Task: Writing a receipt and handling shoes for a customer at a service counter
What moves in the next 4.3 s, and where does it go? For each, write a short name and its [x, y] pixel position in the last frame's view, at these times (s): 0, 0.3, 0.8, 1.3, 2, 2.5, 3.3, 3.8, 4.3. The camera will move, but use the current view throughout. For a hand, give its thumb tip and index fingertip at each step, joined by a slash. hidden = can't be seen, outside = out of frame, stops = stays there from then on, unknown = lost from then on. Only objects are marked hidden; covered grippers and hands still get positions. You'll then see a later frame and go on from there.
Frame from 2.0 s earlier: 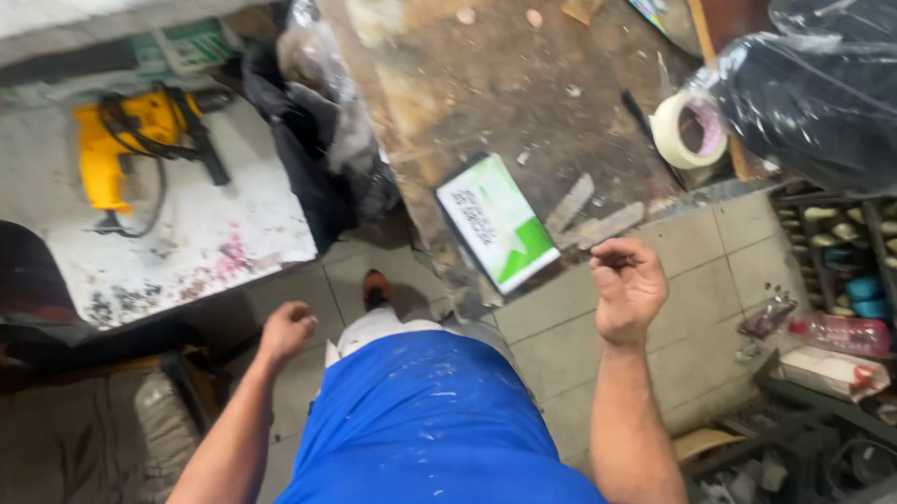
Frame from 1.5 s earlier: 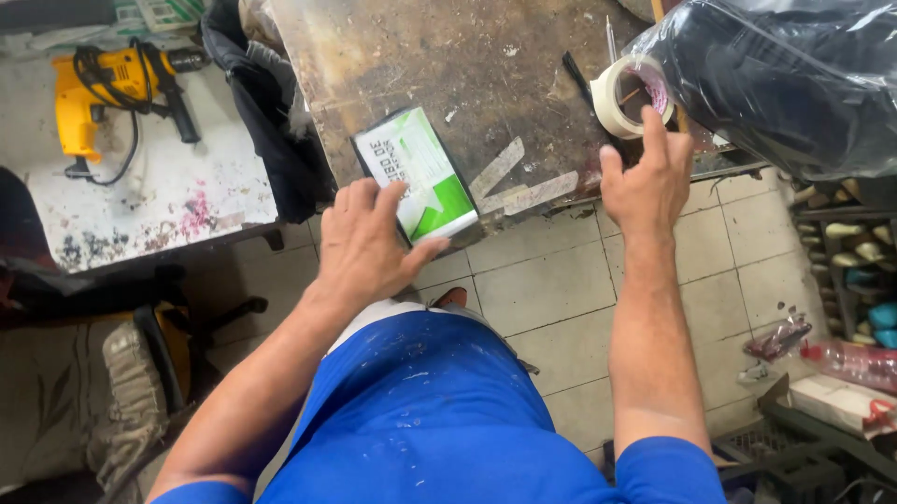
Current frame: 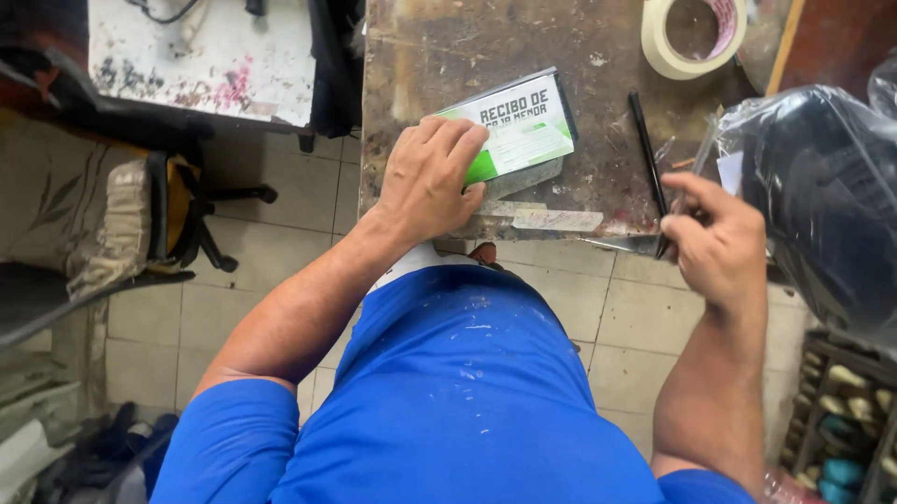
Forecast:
green and white receipt book: [507, 130] [504, 123] [497, 124] [501, 127] [454, 121] [434, 172] [446, 172] [447, 179] [450, 184]
clear ballpoint pen with black cap: [688, 189] [692, 235] [704, 229] [664, 223] [514, 133] [441, 172] [471, 191] [488, 193] [563, 164]
left hand: [470, 182]/[481, 138] [469, 171]/[468, 141] [474, 175]/[460, 140] [473, 181]/[464, 135] [434, 188]/[422, 132] [363, 206]/[381, 204] [379, 207]/[345, 158] [390, 201]/[368, 142] [394, 203]/[364, 155]
right hand: [672, 221]/[664, 178] [662, 248]/[685, 246] [681, 247]/[681, 216] [635, 237]/[642, 210] [464, 141]/[487, 113] [385, 206]/[421, 170] [429, 221]/[459, 184] [445, 220]/[465, 181] [501, 188]/[544, 146]

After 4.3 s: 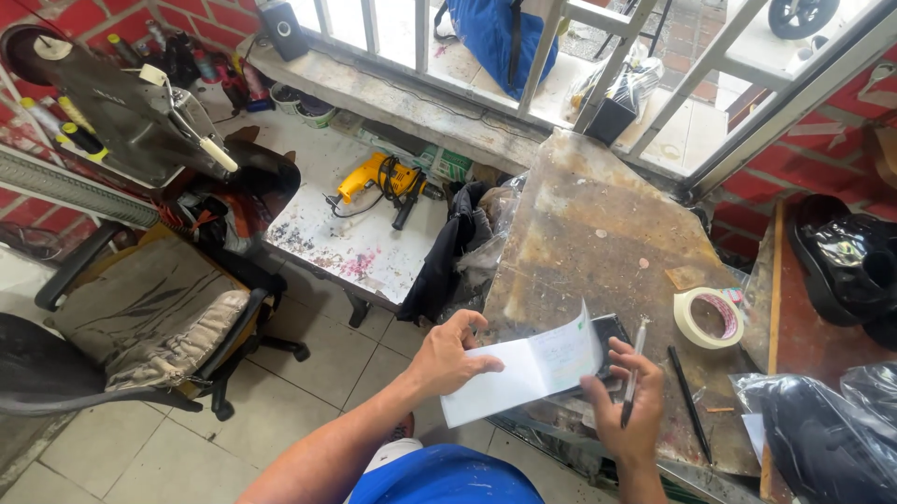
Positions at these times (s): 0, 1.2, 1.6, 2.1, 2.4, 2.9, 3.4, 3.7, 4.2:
green and white receipt book: [535, 370] [546, 363] [548, 363] [546, 360] [541, 363] [526, 350] [541, 352] [553, 350] [564, 353]
clear ballpoint pen with black cap: [634, 372] [640, 380] [618, 376] [611, 366] [620, 362] [641, 360] [661, 370] [670, 377] [683, 379]
left hand: [501, 367]/[484, 330] [552, 402]/[543, 390] [546, 400]/[542, 389] [548, 399]/[543, 384] [555, 409]/[543, 384] [502, 359]/[508, 214] [501, 399]/[524, 323] [545, 382]/[554, 340] [577, 384]/[579, 345]
right hand: [585, 379]/[619, 358] [618, 371]/[631, 363] [595, 376]/[608, 362] [586, 372]/[602, 354] [592, 366]/[611, 349] [612, 352]/[632, 344] [641, 351]/[648, 356] [667, 364]/[666, 360] [687, 369]/[667, 360]

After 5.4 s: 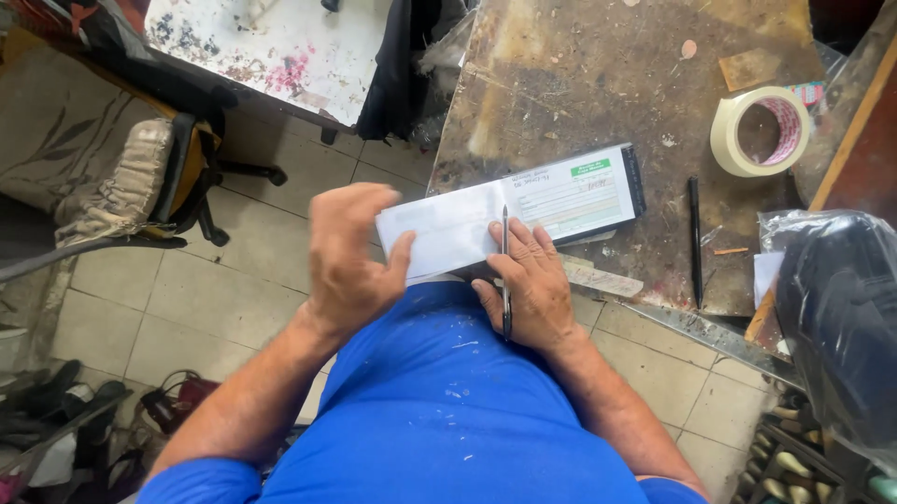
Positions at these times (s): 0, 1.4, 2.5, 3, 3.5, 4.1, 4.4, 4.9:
green and white receipt book: [512, 210] [522, 209] [548, 197] [540, 200] [531, 201] [521, 198] [514, 206] [514, 206]
clear ballpoint pen with black cap: [506, 273] [609, 234] [588, 249] [585, 235] [593, 239] [624, 236] [688, 261] [637, 216]
left hand: [411, 229]/[396, 189] [520, 286]/[522, 218] [528, 224]/[517, 219] [528, 245]/[513, 238] [528, 270]/[531, 239] [518, 283]/[531, 235] [517, 284]/[530, 233] [514, 289]/[531, 241]
right hand: [471, 279]/[489, 259] [575, 229]/[602, 213] [551, 253]/[576, 233] [552, 246]/[572, 223] [555, 239]/[578, 221] [600, 216]/[589, 211] [645, 213]/[648, 214] [562, 190]/[569, 186]

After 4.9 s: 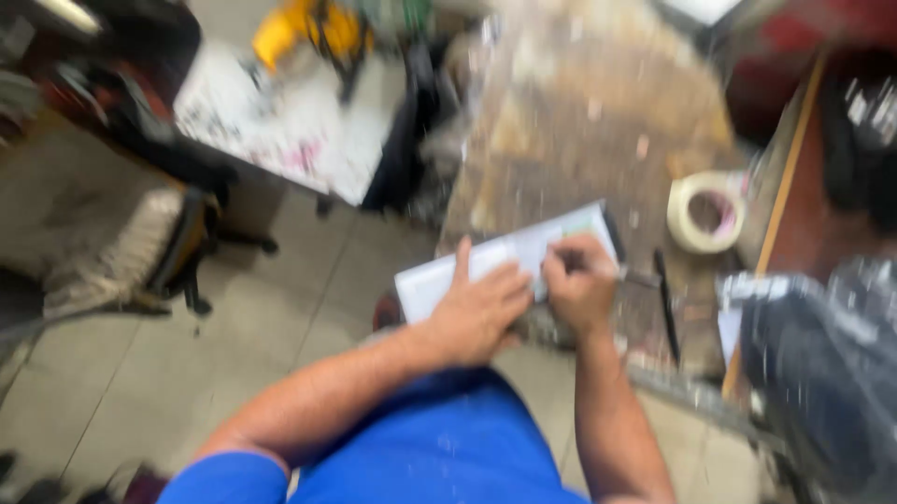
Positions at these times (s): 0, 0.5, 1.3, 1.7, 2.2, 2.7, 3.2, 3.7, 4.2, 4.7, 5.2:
clear ballpoint pen with black cap: [617, 273] [602, 263] [610, 266] [610, 268] [601, 269] [562, 269] [562, 256] [564, 245] [565, 245] [558, 248] [551, 255]
left hand: [514, 340]/[528, 296] [505, 330]/[519, 287] [414, 265]/[418, 222] [458, 308]/[496, 242] [483, 309]/[497, 227] [485, 312]/[497, 230] [469, 296]/[498, 234] [470, 290]/[497, 238] [471, 289]/[497, 238] [468, 296]/[496, 237] [471, 301]/[497, 238]

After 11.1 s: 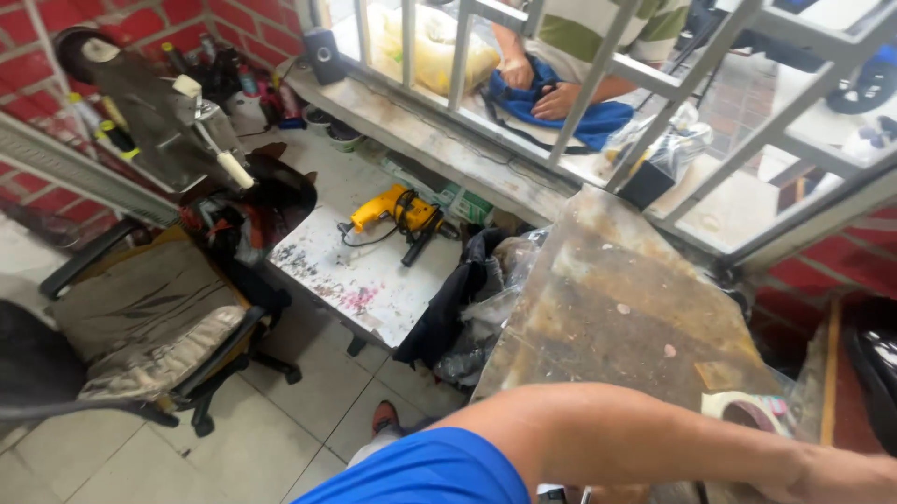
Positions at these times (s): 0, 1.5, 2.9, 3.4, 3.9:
left hand: outside/[893, 496] [547, 456]/[540, 459] [362, 423]/[373, 393] [378, 401]/[389, 373] [400, 257]/[337, 202]
right hand: [529, 476]/[526, 479] [589, 428]/[591, 424] unknown

